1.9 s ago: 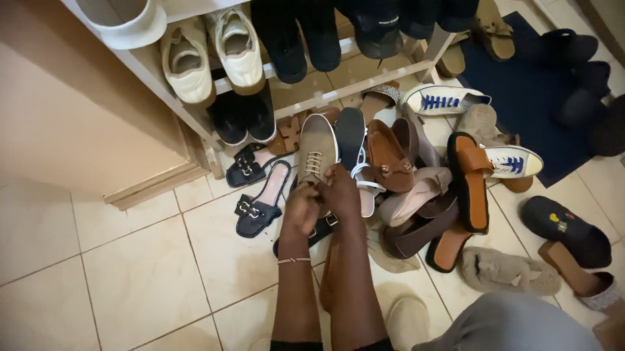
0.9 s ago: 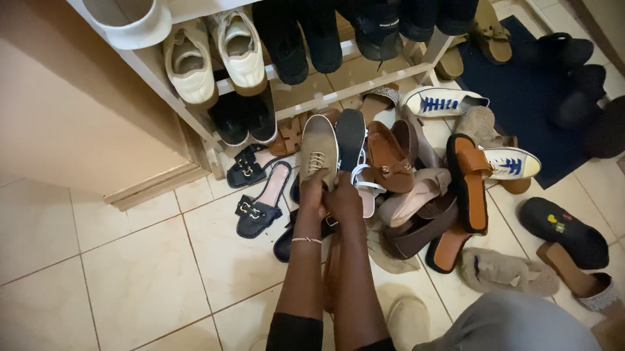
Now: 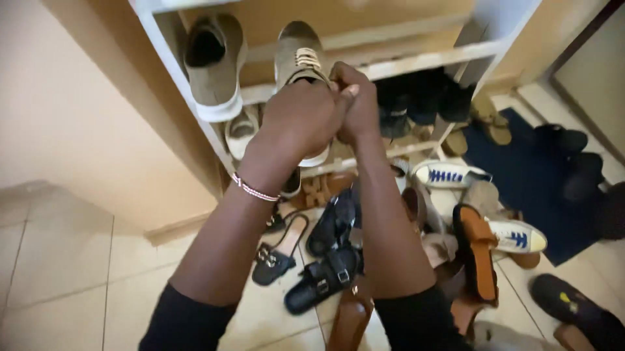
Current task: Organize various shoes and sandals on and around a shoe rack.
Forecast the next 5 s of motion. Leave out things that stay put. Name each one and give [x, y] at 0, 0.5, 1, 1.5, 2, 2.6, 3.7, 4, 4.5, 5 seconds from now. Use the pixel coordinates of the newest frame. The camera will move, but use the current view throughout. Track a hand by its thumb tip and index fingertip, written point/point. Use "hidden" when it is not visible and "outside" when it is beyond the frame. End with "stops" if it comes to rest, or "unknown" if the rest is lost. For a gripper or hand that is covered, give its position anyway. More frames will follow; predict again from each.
tan lace-up sneaker with white sole: [302, 80] [272, 48] [271, 63] [267, 62] [267, 60] [271, 56] [339, 57] stops
tan lace-up sneaker with white sole: [215, 66] [215, 66] [215, 66] [206, 59] [213, 58] [220, 62] [331, 30] stops
orange buckle slide sandal with black sole: [463, 312] [463, 312] [463, 312] [463, 312] [463, 312] [463, 312] [463, 312] [463, 312] [475, 308] [487, 304]
left hand: [351, 91]/[327, 111] [292, 61]/[283, 43] [270, 88]/[271, 33] [227, 90]/[215, 58] [241, 72]/[246, 44] [247, 76]/[242, 41] [407, 190]/[411, 171] [408, 244]/[409, 229] [424, 260]/[416, 221] [414, 274]/[419, 233]
right hand: [326, 83]/[340, 86] [289, 35]/[297, 39] [285, 32]/[292, 26] [282, 44]/[281, 23] [279, 37]/[284, 17] [266, 77]/[281, 16] [462, 103]/[451, 99] [475, 241]/[467, 221] [437, 289]/[435, 265] [472, 323]/[468, 313]

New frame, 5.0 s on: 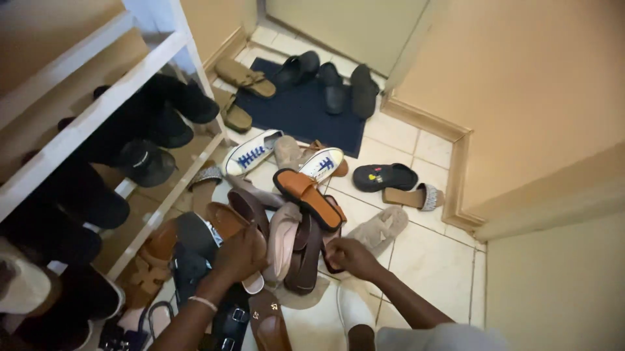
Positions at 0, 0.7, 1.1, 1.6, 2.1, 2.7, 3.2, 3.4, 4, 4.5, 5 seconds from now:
orange buckle slide sandal with black sole: [309, 198] [315, 183] [294, 194] [296, 189] [293, 175] [196, 185] [173, 180] [182, 167] [257, 208] [235, 243] [164, 260]
orange buckle slide sandal with black sole: [333, 237] [356, 206] [353, 214] [357, 200] [347, 181] [200, 152] [205, 166] [219, 159] [239, 167] [257, 151] [220, 152]
left hand: [268, 260]/[252, 220] [317, 212]/[314, 201] [289, 208]/[285, 199] [311, 219]/[304, 192] [304, 168]/[300, 162] [199, 161]/[210, 141] [195, 172]/[210, 158] [218, 175]/[211, 154] [232, 191]/[233, 195] [235, 195]/[254, 206] [217, 174]/[241, 162]
right hand: [332, 260]/[327, 253] [317, 225]/[335, 190] [349, 208]/[345, 205] [379, 189]/[362, 185] [392, 165]/[368, 154] [220, 169]/[221, 112] [205, 176]/[214, 147] [219, 170]/[229, 145] [231, 189]/[228, 173] [248, 175]/[261, 161] [214, 170]/[225, 148]

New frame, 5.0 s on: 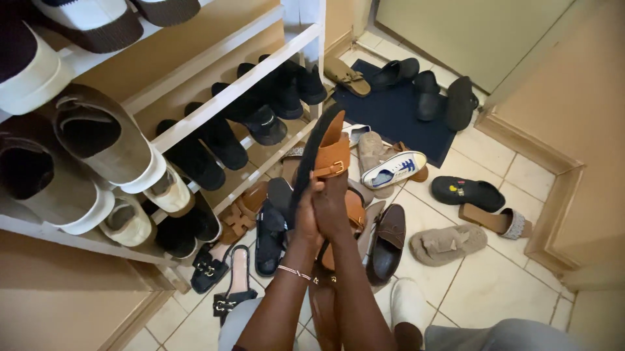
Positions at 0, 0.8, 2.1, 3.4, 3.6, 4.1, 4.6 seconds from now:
orange buckle slide sandal with black sole: [322, 164] [299, 174] [279, 178] [306, 189] [308, 187] [301, 182] [298, 182]
left hand: [313, 180]/[327, 173] [289, 168]/[304, 161] [305, 180]/[303, 168] [313, 182]/[308, 169] [311, 181]/[307, 171] [318, 188]/[307, 170] [317, 185]/[305, 168]
right hand: [314, 178]/[321, 160] [321, 190]/[323, 186] [307, 172]/[289, 152] [313, 162]/[312, 161] [315, 165]/[315, 167] [318, 173]/[317, 172] [315, 173]/[312, 163]

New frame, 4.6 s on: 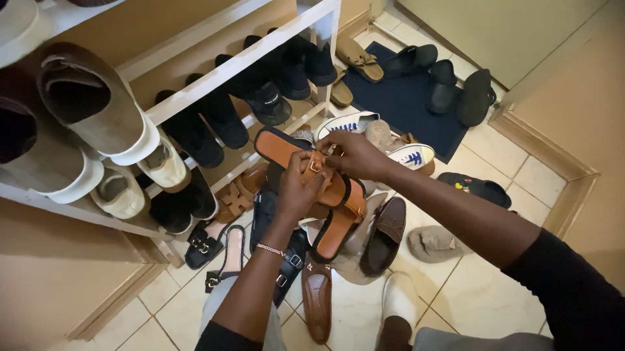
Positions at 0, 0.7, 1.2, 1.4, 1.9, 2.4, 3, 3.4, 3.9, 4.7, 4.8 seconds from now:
left hand: [325, 173]/[313, 155] [322, 173]/[308, 155] [315, 170]/[308, 156] [316, 171]/[311, 156] [308, 163]/[306, 154] [310, 167]/[307, 160] [311, 167]/[315, 160] [307, 165]/[307, 158] [282, 158]/[289, 151] stops
right hand: [324, 161]/[321, 150] [320, 172]/[317, 161] [315, 168]/[308, 142] [317, 170]/[321, 159] [320, 185]/[319, 178] [324, 179]/[317, 170] [321, 160]/[325, 159] [317, 177]/[325, 166] [311, 195]/[314, 184] [316, 172]/[319, 158] [317, 177]/[321, 165]

